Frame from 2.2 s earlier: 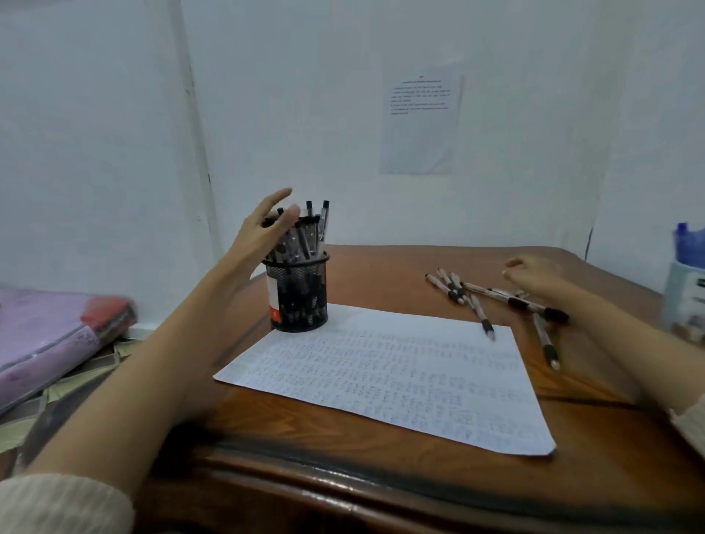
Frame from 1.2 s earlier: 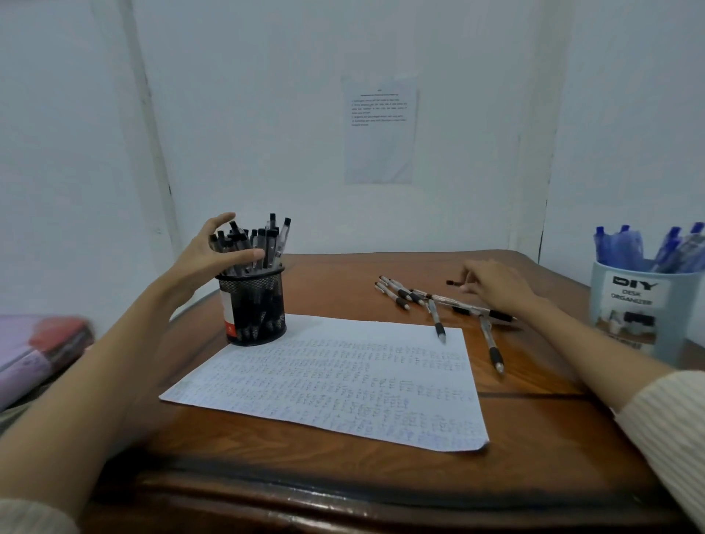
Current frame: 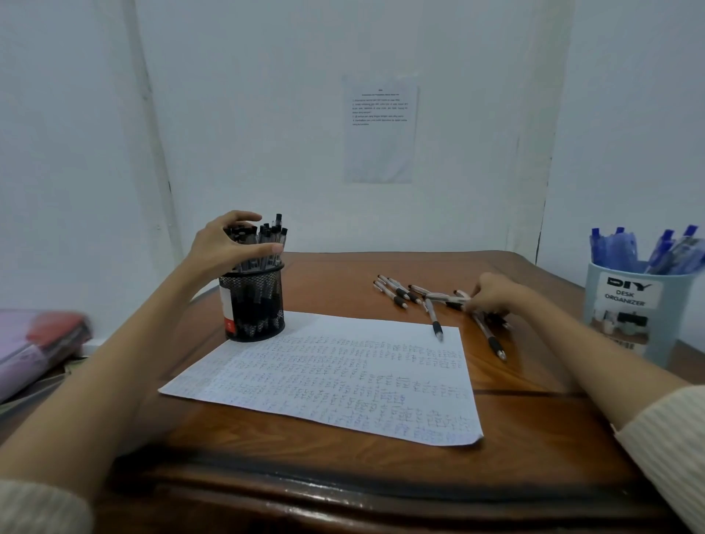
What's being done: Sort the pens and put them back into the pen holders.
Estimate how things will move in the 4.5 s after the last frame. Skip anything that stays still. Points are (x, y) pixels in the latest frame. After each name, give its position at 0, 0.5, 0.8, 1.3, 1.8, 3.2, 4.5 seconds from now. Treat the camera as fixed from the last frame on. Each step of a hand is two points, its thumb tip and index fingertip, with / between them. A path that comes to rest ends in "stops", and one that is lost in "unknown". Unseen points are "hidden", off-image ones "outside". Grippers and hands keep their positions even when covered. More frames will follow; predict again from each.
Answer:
bunch of black pens: (457, 304) (464, 308) (469, 316) (438, 297) (459, 292) (327, 177) (331, 165)
left hand: (282, 245)/(268, 218) (281, 247)/(270, 221) (280, 246)/(271, 224) (280, 246)/(273, 225) (285, 247)/(267, 220) (249, 273)/(257, 264) (264, 283)/(258, 256)
right hand: (462, 307)/(473, 306) (474, 302)/(495, 297) (464, 325)/(477, 309) (415, 288)/(439, 295) (443, 294)/(456, 295) (314, 159)/(317, 161) (315, 147)/(323, 147)

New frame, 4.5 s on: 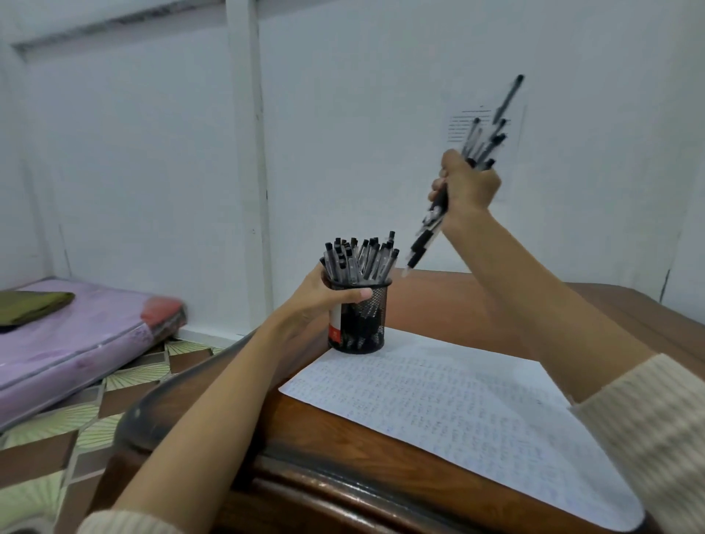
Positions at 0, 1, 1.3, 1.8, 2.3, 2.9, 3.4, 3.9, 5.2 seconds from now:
bunch of black pens: (462, 183) (392, 221) (391, 230) (381, 241) (384, 245) (377, 245) (377, 240) (373, 248) (376, 254)
handwritten sheet of paper: (454, 407) (454, 407) (454, 407) (454, 407) (454, 407) (454, 407) (432, 433) stops
left hand: (375, 296)/(365, 269) (378, 279)/(356, 250) (379, 278)/(356, 252) (375, 280)/(355, 254) (383, 281)/(359, 255) (379, 273)/(343, 236) (388, 259)/(349, 215) (385, 279)/(348, 230) (403, 260)/(408, 217)
right hand: (438, 164)/(446, 164) (366, 214)/(378, 217) (370, 217)/(373, 218) (380, 194)/(369, 188) (387, 182)/(366, 190) (378, 267)/(354, 264) (371, 256)/(365, 240) (378, 212)/(362, 215) (338, 335)/(353, 291)

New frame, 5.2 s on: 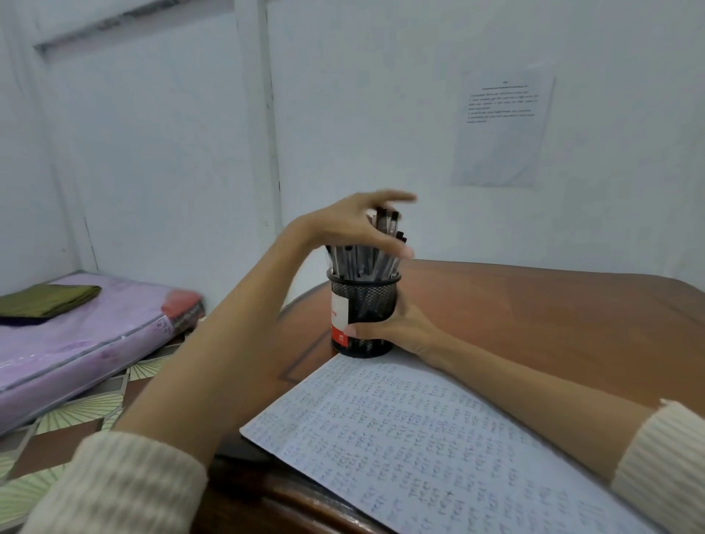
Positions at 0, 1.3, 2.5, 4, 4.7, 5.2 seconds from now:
left hand: (413, 251)/(421, 203) (414, 240)/(410, 233) (420, 231)/(412, 235) (363, 167)/(378, 173) (415, 228)/(411, 226) (387, 249)/(345, 202)
right hand: (345, 331)/(362, 285) (367, 320)/(380, 282) stops

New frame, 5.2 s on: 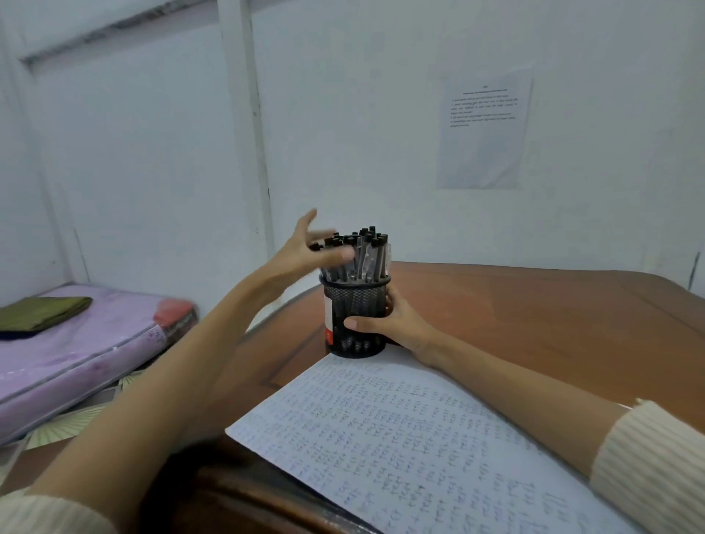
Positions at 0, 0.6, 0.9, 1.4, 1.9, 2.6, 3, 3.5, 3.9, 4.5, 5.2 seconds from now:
black mesh pen holder: (356, 318) (359, 317) (360, 315) (359, 319) (360, 322) (455, 334) (446, 330) (445, 329) (469, 273) (479, 286) (477, 285)
light blue DIY pen holder: hidden hidden hidden hidden outside outside outside outside (626, 280) (546, 281) (550, 283)
handwritten sheet of paper: (413, 443) (413, 443) (413, 443) (413, 443) (413, 443) (413, 443) (413, 443) (413, 443) (480, 428) (473, 415) (463, 403)
handwritten sheet of paper: hidden hidden hidden hidden hidden hidden hidden hidden (310, 361) (357, 349) (357, 349)
left hand: (362, 254)/(326, 209) (371, 273)/(363, 227) (372, 261)/(362, 210) (367, 279)/(372, 270) (362, 324)/(361, 290) (473, 331)/(431, 283) (466, 323)/(421, 285) (461, 325)/(418, 285) (493, 268)/(435, 242) (495, 284)/(450, 256) (492, 280)/(450, 258)
right hand: (345, 324)/(360, 288) (343, 325)/(349, 292) (342, 323)/(348, 290) (343, 330)/(352, 293) (436, 344)/(436, 319) outside outside outside (601, 266)/(677, 235) (523, 270)/(575, 242) (519, 280)/(565, 253)

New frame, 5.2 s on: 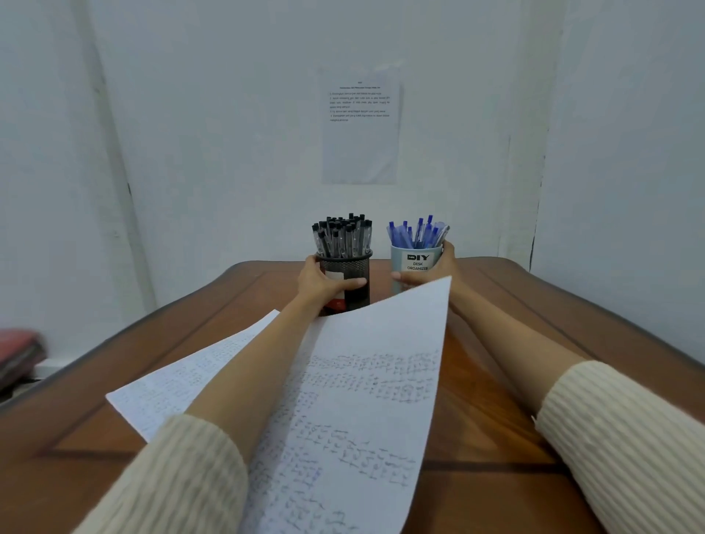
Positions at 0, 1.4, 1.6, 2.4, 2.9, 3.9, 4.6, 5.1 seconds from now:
black mesh pen holder: (345, 284) (343, 285) (343, 285) (343, 285) (343, 285) (355, 273) (347, 233) (336, 253)
handwritten sheet of paper: (342, 407) (277, 366) (318, 387) (392, 387) (404, 387) (412, 396) stops
handwritten sheet of paper: (193, 385) (132, 378) (163, 390) hidden hidden hidden hidden hidden
left hand: (362, 277)/(324, 256) (291, 372)/(257, 362) (325, 396)/(293, 358) (382, 352)/(361, 331) (370, 327)/(348, 318) (374, 260)/(334, 250) (373, 217)/(313, 204) (358, 239)/(304, 228)
right hand: (386, 276)/(427, 246) (358, 376)/(356, 363) (357, 369)/(368, 366) (413, 350)/(417, 338) (418, 324)/(426, 324) (398, 285)/(434, 266) (406, 288)/(452, 269) (372, 320)/(366, 321)

